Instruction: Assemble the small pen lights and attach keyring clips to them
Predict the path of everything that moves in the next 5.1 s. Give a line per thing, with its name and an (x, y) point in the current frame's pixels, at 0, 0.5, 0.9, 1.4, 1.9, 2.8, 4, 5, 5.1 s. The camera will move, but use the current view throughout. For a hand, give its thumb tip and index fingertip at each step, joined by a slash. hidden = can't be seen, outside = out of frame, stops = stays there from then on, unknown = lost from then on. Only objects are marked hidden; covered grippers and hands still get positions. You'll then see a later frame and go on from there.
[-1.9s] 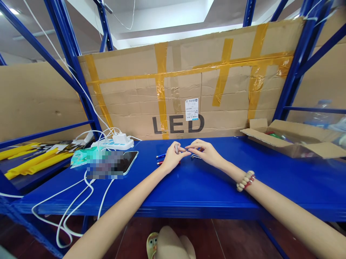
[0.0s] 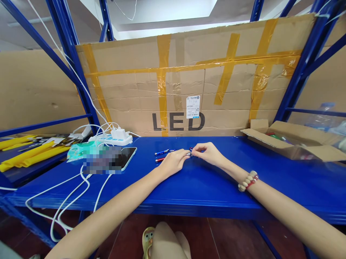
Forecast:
right hand: (191, 152)/(192, 155) (188, 151)/(193, 157) (189, 150)/(189, 147) (190, 155)/(192, 156) (190, 154)/(191, 156) (191, 152)/(195, 158) (192, 153)/(194, 156) (190, 155)/(194, 162) (190, 155)/(194, 163)

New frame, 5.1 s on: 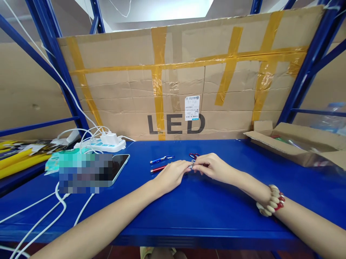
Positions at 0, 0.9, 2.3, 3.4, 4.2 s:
left hand: (190, 169)/(194, 170) (187, 162)/(191, 165) (186, 158)/(183, 162) (192, 163)/(177, 165) (191, 156)/(187, 156)
right hand: (191, 166)/(196, 174) (189, 158)/(191, 170) (191, 165)/(184, 158) (193, 156)/(186, 153) (191, 154)/(183, 149)

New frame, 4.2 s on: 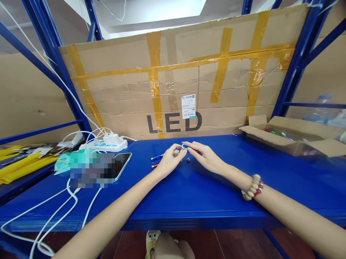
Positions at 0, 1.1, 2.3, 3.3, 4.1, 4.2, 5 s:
red pen light barrel: (176, 152) (169, 165) stops
left hand: (188, 150)/(185, 151) (168, 153)/(171, 153) (160, 152)/(162, 148) (164, 148)/(158, 148) (165, 157)/(167, 156) (167, 158)/(166, 157) (163, 145)/(163, 145)
right hand: (188, 149)/(181, 144) (190, 153)/(184, 152) (191, 154)/(185, 155) (191, 155)/(185, 155) (196, 149)/(189, 145) stops

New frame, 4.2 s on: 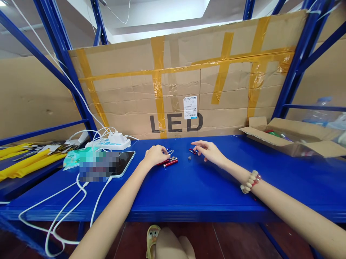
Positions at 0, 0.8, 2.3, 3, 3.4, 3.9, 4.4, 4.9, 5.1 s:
left hand: (169, 157)/(168, 156) (166, 144)/(166, 144) (166, 156)/(168, 154) (163, 159)/(164, 158) (169, 158)/(166, 157) (168, 158)/(167, 156) (171, 156)/(168, 156) (187, 152)/(184, 154) (188, 149)/(187, 153)
right hand: (197, 149)/(191, 144) (196, 148)/(190, 146) (195, 150)/(189, 147) (195, 150)/(189, 147) (195, 150)/(189, 148) (194, 150)/(189, 148) (194, 150)/(189, 149) (189, 154)/(186, 149) (188, 151)/(187, 151)

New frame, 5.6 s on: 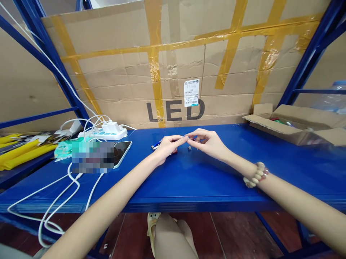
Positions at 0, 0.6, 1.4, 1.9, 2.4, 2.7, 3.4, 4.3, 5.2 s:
red pen light barrel: hidden (179, 142) (176, 136) (174, 133) (171, 140) (172, 141) (170, 141) (171, 137) hidden
left hand: (190, 137)/(189, 140) (187, 144)/(187, 130) (191, 151)/(197, 141) (180, 134)/(182, 136) (173, 146)/(173, 143) (171, 147)/(174, 144) (170, 148)/(173, 145) (189, 142)/(173, 139) (188, 136)/(188, 144)
right hand: (188, 141)/(185, 138) (190, 136)/(189, 135) (186, 148)/(185, 149) (191, 135)/(188, 134) (191, 135)/(189, 135) (192, 135)/(189, 135) (192, 136)/(190, 135) (187, 145)/(184, 140) (191, 135)/(188, 135)

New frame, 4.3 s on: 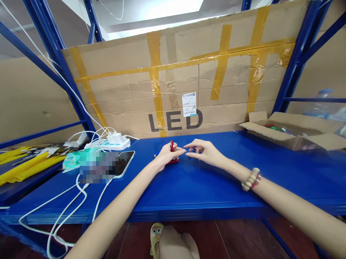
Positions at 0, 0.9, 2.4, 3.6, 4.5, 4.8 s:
left hand: (189, 150)/(174, 149) (188, 145)/(188, 152) (180, 156)/(176, 154) (179, 156)/(174, 151) (175, 157)/(172, 152) (179, 156)/(173, 150)
right hand: (187, 154)/(184, 149) (190, 144)/(188, 144) (192, 142)/(188, 139) (191, 143)/(188, 141) stops

